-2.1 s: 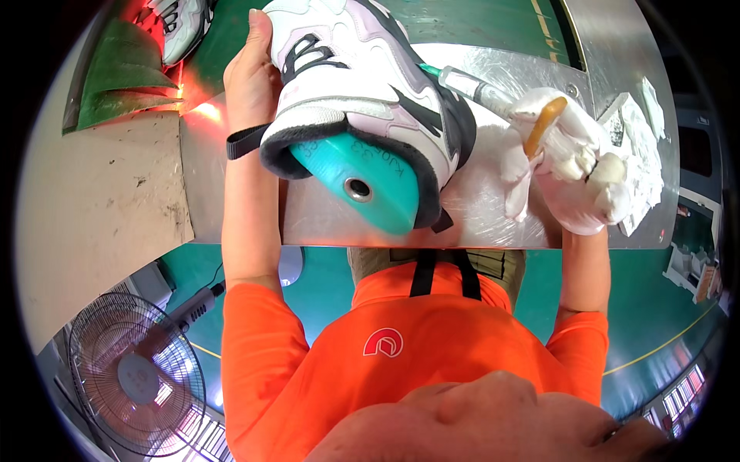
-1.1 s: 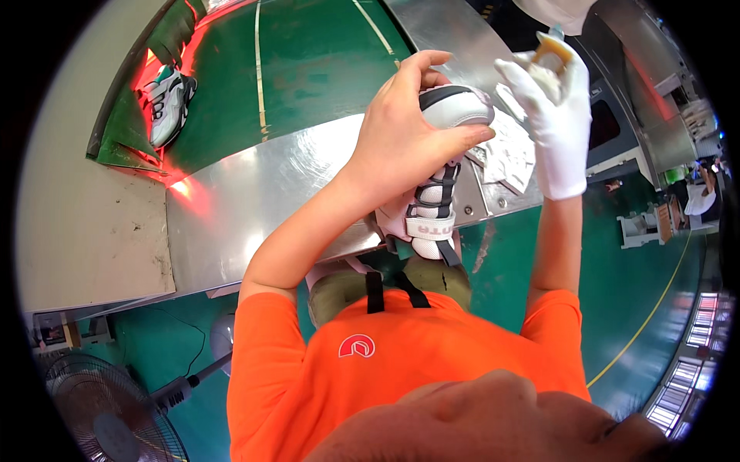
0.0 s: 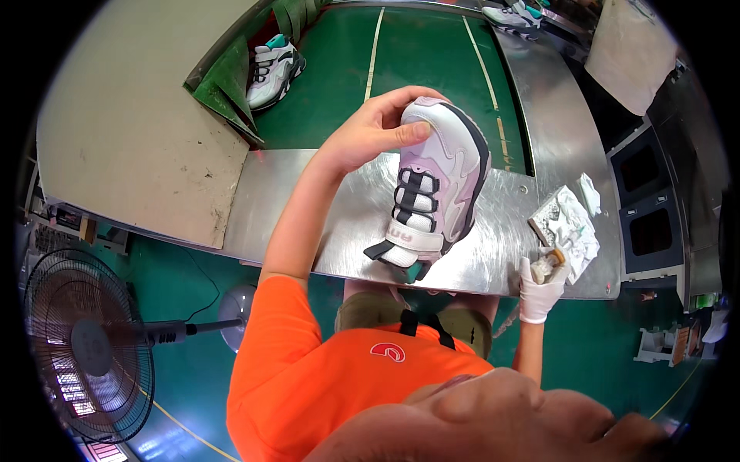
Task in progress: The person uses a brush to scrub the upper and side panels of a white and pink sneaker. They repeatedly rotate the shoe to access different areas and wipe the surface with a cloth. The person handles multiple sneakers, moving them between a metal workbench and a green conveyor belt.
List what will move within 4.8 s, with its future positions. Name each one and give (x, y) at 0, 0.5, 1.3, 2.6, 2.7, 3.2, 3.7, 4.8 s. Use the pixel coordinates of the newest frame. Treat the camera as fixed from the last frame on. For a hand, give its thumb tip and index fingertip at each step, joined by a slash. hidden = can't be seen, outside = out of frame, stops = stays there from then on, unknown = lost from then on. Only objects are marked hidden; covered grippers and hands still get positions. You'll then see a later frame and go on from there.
white and pink sneaker: (437, 185) (416, 175) (423, 173) (435, 207) (437, 206) (432, 205) (430, 205) (441, 196)
syringe with green tip: (553, 254) (550, 251) (557, 254) (485, 164) (492, 167) (493, 184) (491, 191) (490, 205)
left hand: (432, 131)/(443, 102) (387, 101)/(401, 90) (385, 101)/(400, 99) (413, 132)/(429, 116) (415, 130)/(430, 115) (409, 125)/(421, 112) (405, 119)/(418, 114) (411, 118)/(422, 120)
right hand: (523, 260)/(555, 245) (521, 255)/(552, 243) (527, 256)/(557, 245) (556, 250)/(506, 172) (557, 251)/(507, 177) (533, 266)/(501, 196) (515, 271)/(497, 205) (513, 281)/(500, 219)

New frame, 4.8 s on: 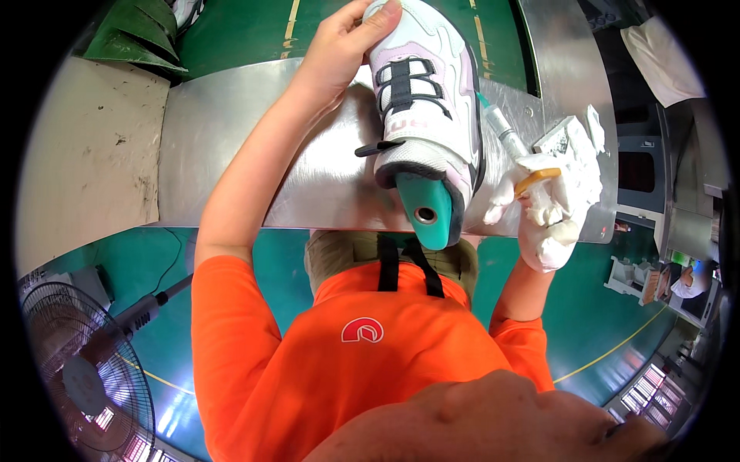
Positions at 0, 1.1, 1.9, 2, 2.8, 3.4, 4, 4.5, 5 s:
white and pink sneaker: (425, 110) outside outside stops
white and pink sneaker: hidden outside outside outside (426, 172) (416, 169) (448, 163) (423, 174) (417, 172)
syringe with green tip: (509, 139) (565, 189) (560, 197) (560, 198) (561, 193) (566, 204) (597, 176) (570, 227) (552, 202)
white cloth on a flat pad: (575, 156) (575, 156) (575, 156) (575, 156) (575, 156) (533, 176) (567, 148) (569, 162) (569, 162)
left hand: (395, 7)/(408, 11) outside outside outside (381, 209)/(402, 212) (375, 212)/(395, 213) (404, 200)/(422, 191) (391, 218)/(410, 217) (394, 218)/(410, 219)
right hand: (535, 247)/(517, 156) (526, 189)/(563, 182) (514, 207)/(548, 198) (513, 207)/(547, 198) (530, 219)/(549, 192) (533, 240)/(556, 206) (557, 182)/(584, 172) (588, 287)/(568, 230) (610, 270)/(555, 214)

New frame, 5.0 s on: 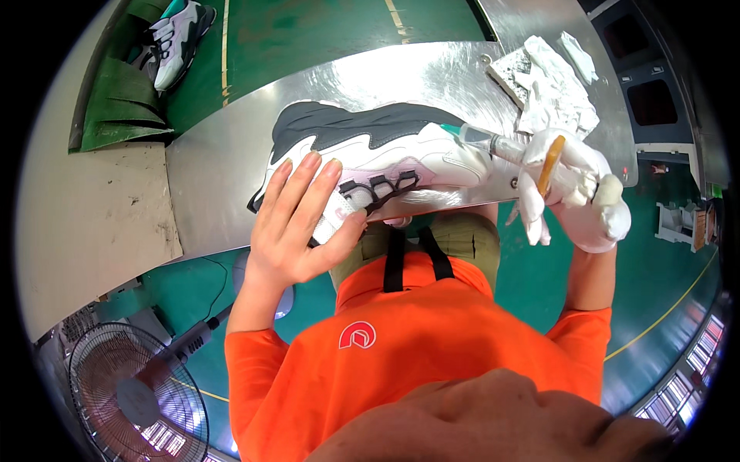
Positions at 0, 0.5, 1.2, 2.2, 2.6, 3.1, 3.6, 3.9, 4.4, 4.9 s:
white and pink sneaker: (370, 159) (368, 166) (370, 171) (371, 171) (384, 142) (389, 103) (356, 118) (361, 109) (324, 119) (322, 122)
syringe with green tip: (503, 147) (527, 158) (527, 178) (525, 198) (505, 177) (474, 161) (484, 158) (530, 141) (402, 47) (370, 46)
left hand: (347, 211)/(353, 209) (361, 221)/(363, 216) (373, 236)/(372, 224) (372, 236)/(381, 226) (359, 211)/(362, 173) (346, 143)/(361, 78) (463, 103)/(457, 97) (464, 69)/(459, 54) (248, 30)/(280, 3) (207, 52)/(245, 40)
right hand: (604, 218)/(524, 160) (618, 234)/(533, 168) (600, 266)/(531, 192) (535, 319)/(528, 215) (489, 295)/(499, 212) (458, 251)/(467, 189) (470, 245)/(479, 175) (541, 294)/(534, 182) (521, 214)/(427, 71) (475, 121)/(388, 53)

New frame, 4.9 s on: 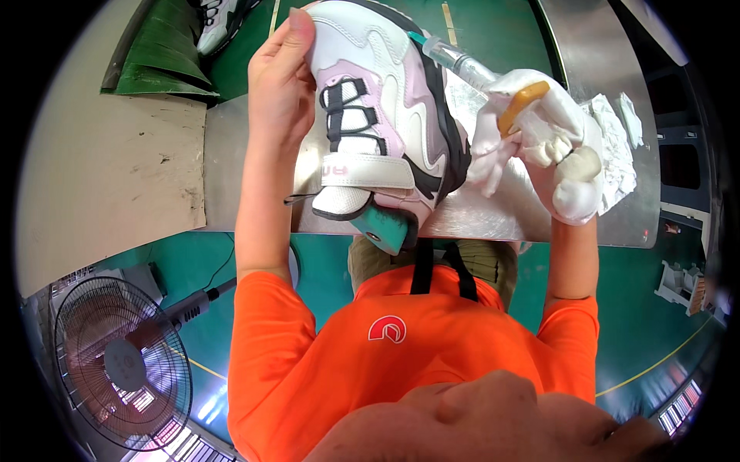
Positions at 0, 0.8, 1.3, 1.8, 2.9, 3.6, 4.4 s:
white and pink sneaker: (382, 121) (378, 123) (418, 115) (551, 293) (471, 107) (244, 34) (244, 34)
white and pink sneaker: hidden hidden hidden outside outside outside (530, 46)
syringe with green tip: (474, 74) (477, 120) (601, 78) hidden (684, 124) (606, 192) (614, 176)
left hand: (281, 20)/(322, 18) (289, 31)/(321, 33) outside (625, 235)/(643, 95) (460, 9)/outside outside (456, 72)/(478, 46)
right hand: (560, 187)/(479, 80) (557, 207)/(490, 135) (646, 177)/(615, 100) (658, 121)/(686, 108) (625, 136)/(673, 117) (556, 208)/(594, 194) (566, 189)/(605, 172)

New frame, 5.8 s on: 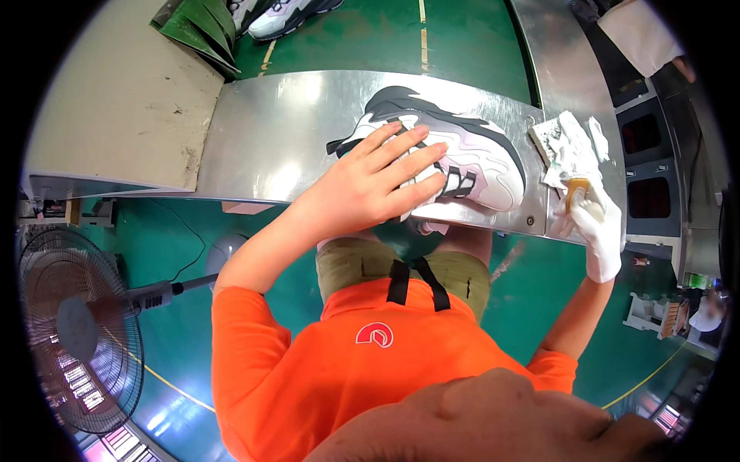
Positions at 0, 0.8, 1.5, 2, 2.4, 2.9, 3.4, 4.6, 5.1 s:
white and pink sneaker: (439, 150) (416, 126) (426, 130) (437, 133) (443, 134) (459, 144) (459, 163) (467, 164) (477, 134)
syringe with green tip: (575, 171) (484, 124) (495, 128) (516, 137) (531, 148) (550, 166) (549, 187) (553, 206) (527, 187)
left hand: (411, 187)/(435, 175) (428, 183)/(443, 175) (422, 179)/(439, 175) (430, 182)/(439, 172) (421, 184)/(442, 167) (420, 171)/(437, 152) (424, 192)/(444, 181) (428, 197)/(453, 183) (425, 154)/(455, 108)
right hand: (568, 201)/(565, 185) (573, 162)/(506, 139) (575, 152)/(514, 132) (597, 160)/(540, 140) (608, 176)/(550, 151) (612, 204)/(581, 208) (601, 236)/(547, 197) (571, 259)/(551, 216) (509, 261)/(524, 206)

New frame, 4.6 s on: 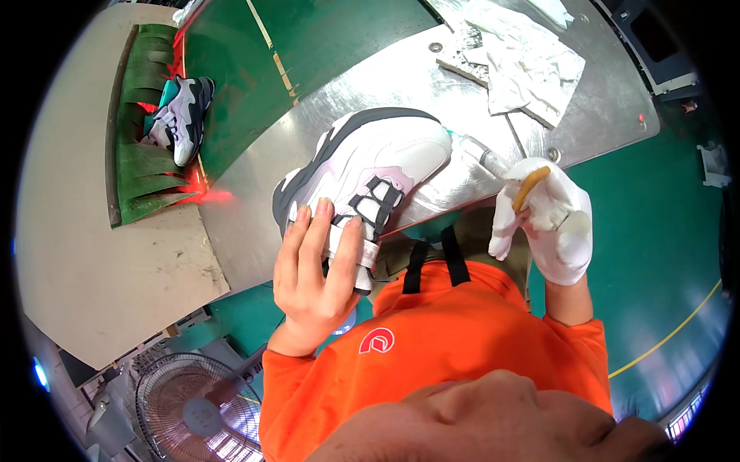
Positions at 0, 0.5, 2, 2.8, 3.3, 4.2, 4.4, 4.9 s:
white and pink sneaker: (361, 182) (350, 145) (257, 188) (307, 177) (344, 197) (356, 181) (354, 183) (346, 175)
syringe with green tip: (491, 162) (458, 147) (247, 135) (257, 125) (520, 31) (443, 122) (443, 124) (477, 130)
left hand: (345, 239)/(351, 219) (315, 206)/(303, 146) (193, 144)/(225, 79) (207, 146)/(233, 127) (323, 235)/(296, 204) (341, 155)/(318, 141) (346, 156)/(326, 139) (326, 143)/(316, 133)
right hand: (544, 232)/(504, 171) (473, 254)/(462, 177) (384, 280)/(282, 154) (327, 163)/(281, 123) (530, 120)/(532, 50) (417, 210)/(425, 167) (415, 217)/(425, 175) (445, 216)/(459, 171)

